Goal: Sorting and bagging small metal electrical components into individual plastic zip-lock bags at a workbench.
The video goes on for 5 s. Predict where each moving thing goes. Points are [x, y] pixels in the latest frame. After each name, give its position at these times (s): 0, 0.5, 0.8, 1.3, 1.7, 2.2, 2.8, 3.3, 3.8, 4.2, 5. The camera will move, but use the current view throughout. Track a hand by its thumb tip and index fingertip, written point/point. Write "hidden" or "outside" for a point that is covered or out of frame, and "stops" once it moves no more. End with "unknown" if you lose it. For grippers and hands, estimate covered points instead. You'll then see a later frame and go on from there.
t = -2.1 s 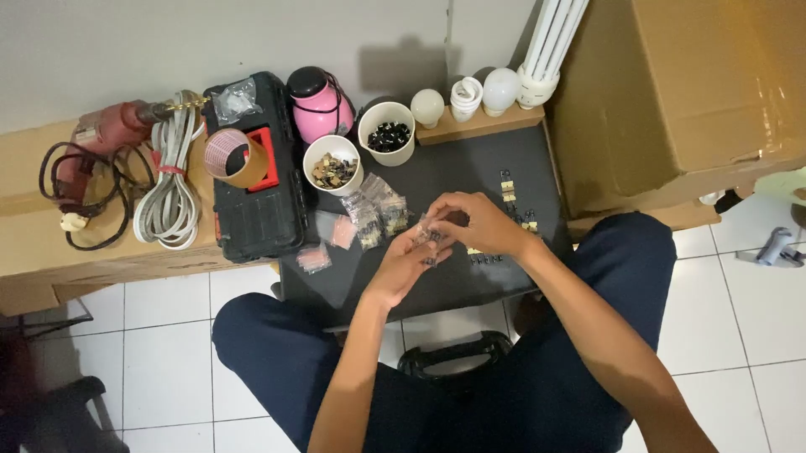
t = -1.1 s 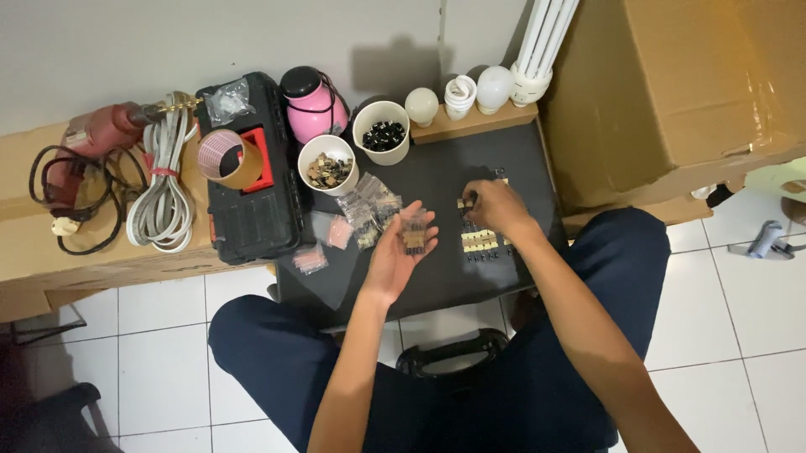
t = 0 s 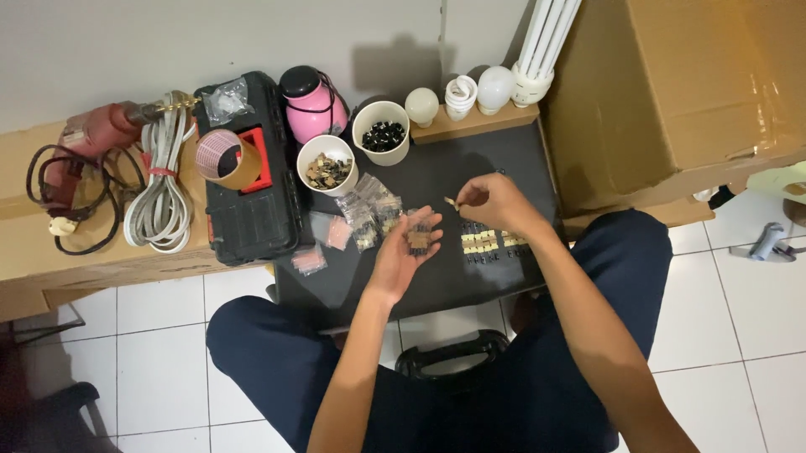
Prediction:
clear zip-lock bag of metal components: [419, 234] [424, 235] [430, 240] stops
small brass and black metal component: [452, 203] [438, 206] [435, 220] hidden hidden hidden hidden hidden hidden hidden hidden
left hand: [405, 217]/[428, 210] [413, 219]/[435, 214] [422, 222]/[444, 223] [423, 223]/[443, 225] [433, 241]/[440, 218] [436, 241]/[444, 217] [434, 241]/[441, 215] [437, 244]/[443, 214] [436, 239]/[443, 217] [436, 236]/[447, 222] [421, 220]/[442, 217]
right hand: [458, 211]/[457, 205] [449, 206]/[444, 204] [445, 213]/[441, 216] [439, 215]/[436, 220] [436, 223]/[435, 218] [436, 227]/[431, 217] [434, 232]/[425, 219] [431, 231]/[427, 222] [434, 221]/[427, 223] [432, 229]/[431, 229] [432, 229]/[431, 229]

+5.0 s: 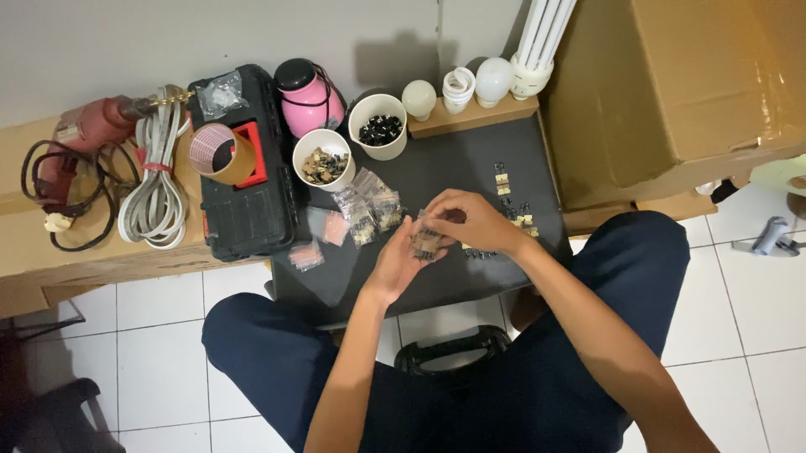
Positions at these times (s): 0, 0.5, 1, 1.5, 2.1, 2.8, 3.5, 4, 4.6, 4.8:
clear zip-lock bag of metal components: [426, 239] [414, 233] [411, 232] [416, 233] [426, 236] stops
small brass and black metal component: hidden hidden [451, 205] [433, 194] [438, 212] [431, 221] hidden hidden hidden hidden
left hand: [417, 216]/[438, 213] [400, 214]/[425, 205] [394, 215]/[415, 203] [402, 215]/[426, 207] [415, 217]/[436, 214] [421, 222]/[441, 219] [430, 238]/[440, 214] stops
right hand: [427, 225]/[426, 226] [442, 196]/[441, 191] [458, 209]/[454, 203] [443, 191]/[451, 186] [441, 210]/[444, 199] [430, 216]/[435, 203] [429, 218]/[424, 204] stops

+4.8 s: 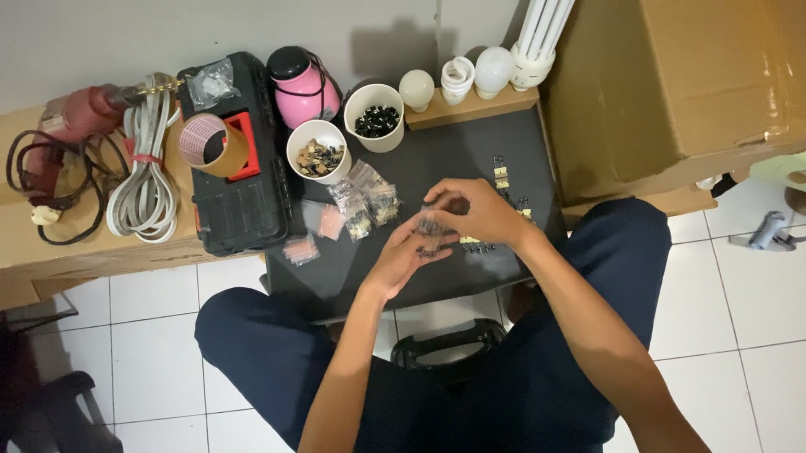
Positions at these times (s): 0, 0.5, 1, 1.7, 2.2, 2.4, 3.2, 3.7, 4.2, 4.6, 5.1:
clear zip-lock bag of metal components: [429, 233] [427, 235] [425, 229] [421, 217] [417, 217] [410, 211] [412, 213] [402, 215] [362, 224] [366, 225] [371, 226]
left hand: [434, 236]/[444, 209] [432, 238]/[438, 206] [430, 226]/[441, 204] [408, 208]/[421, 200] [415, 201]/[421, 204] [403, 197]/[413, 199] [406, 198]/[411, 200] [392, 202]/[398, 206] [341, 219]/[341, 215] [322, 240]/[312, 235] [323, 234]/[315, 225]
right hand: [432, 215]/[423, 202] [437, 228]/[423, 206] [428, 212]/[424, 193] [424, 213]/[423, 210] [413, 205]/[413, 204] [410, 197]/[407, 199] [406, 201]/[404, 199] [397, 205]/[395, 203] [357, 209]/[358, 206] [322, 214]/[315, 209] [322, 214]/[320, 211]

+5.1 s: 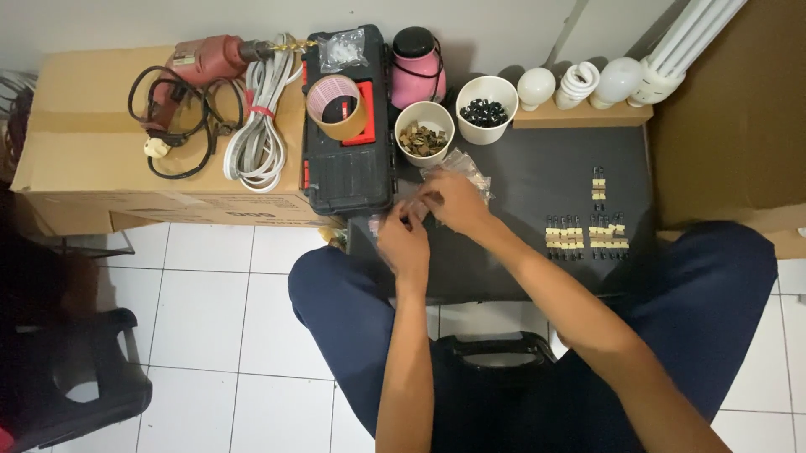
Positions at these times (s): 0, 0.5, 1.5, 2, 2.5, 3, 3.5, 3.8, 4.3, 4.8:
small clear zip-lock bag: [414, 208] [449, 204] [522, 226] [527, 229] [529, 231] [546, 220] [539, 238] [533, 238] [510, 228] [497, 217]
left hand: [412, 216]/[404, 206] [443, 209]/[439, 204] [500, 206]/[532, 213] [511, 205]/[523, 199] [508, 211]/[529, 208] [556, 255]/[545, 209] [517, 211]/[534, 206] [515, 206]/[532, 199] [499, 202]/[516, 196] [479, 199]/[504, 199]
right hand: [420, 196]/[416, 193] [460, 198]/[458, 194] [545, 208]/[537, 201] [550, 220]/[537, 208] [541, 227]/[534, 223] [558, 197]/[556, 205] [540, 216]/[540, 224] [538, 215]/[535, 222] [557, 188]/[554, 190] [559, 230]/[558, 218]

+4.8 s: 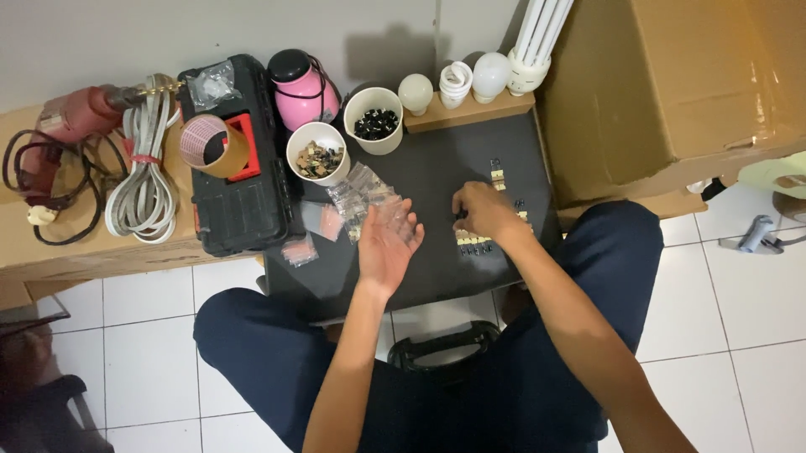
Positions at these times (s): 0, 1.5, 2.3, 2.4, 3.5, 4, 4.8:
small clear zip-lock bag: [394, 220] [420, 227] [424, 228] [425, 229] [416, 227] stops
small brass and black metal component: [460, 219] [431, 200] [428, 214] [427, 216] [422, 232] stops
left hand: [372, 206]/[399, 201] [408, 211]/[424, 207] [415, 213]/[432, 208] [414, 212]/[431, 208] [396, 210]/[421, 202] stops
right hand: [457, 222]/[456, 210] [439, 197]/[435, 191] [442, 206]/[429, 205] [446, 208]/[430, 206] [464, 224]/[461, 208] [462, 226]/[457, 221] [452, 224]/[457, 222]

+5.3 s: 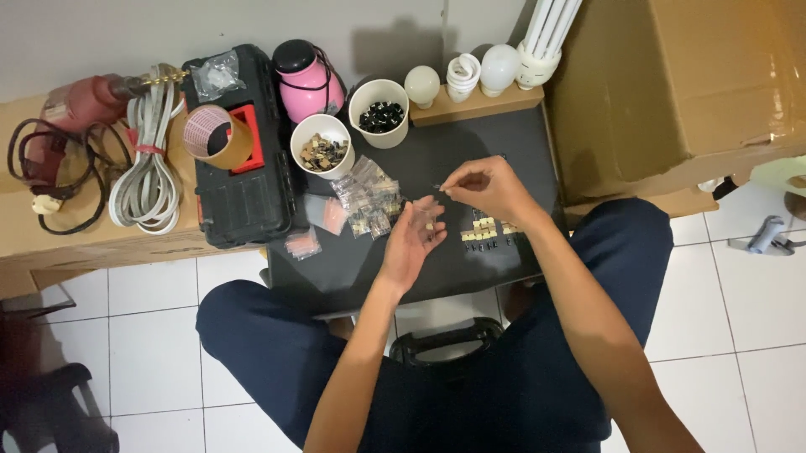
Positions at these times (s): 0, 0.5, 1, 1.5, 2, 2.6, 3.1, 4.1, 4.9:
small brass and black metal component: [442, 187] [438, 203] [434, 216] hidden hidden hidden hidden hidden hidden
small brass and black metal component: [477, 223] [477, 223] [478, 219] [479, 215] [480, 213] [478, 218] [475, 205] [437, 209] hidden
right hand: [447, 192]/[442, 187] [445, 204]/[437, 198] [438, 206]/[430, 201] [444, 207]/[426, 186] [480, 221]/[473, 204] [479, 223]/[473, 216] [477, 212]/[484, 209] [436, 212]/[433, 201] [492, 219]/[480, 206]

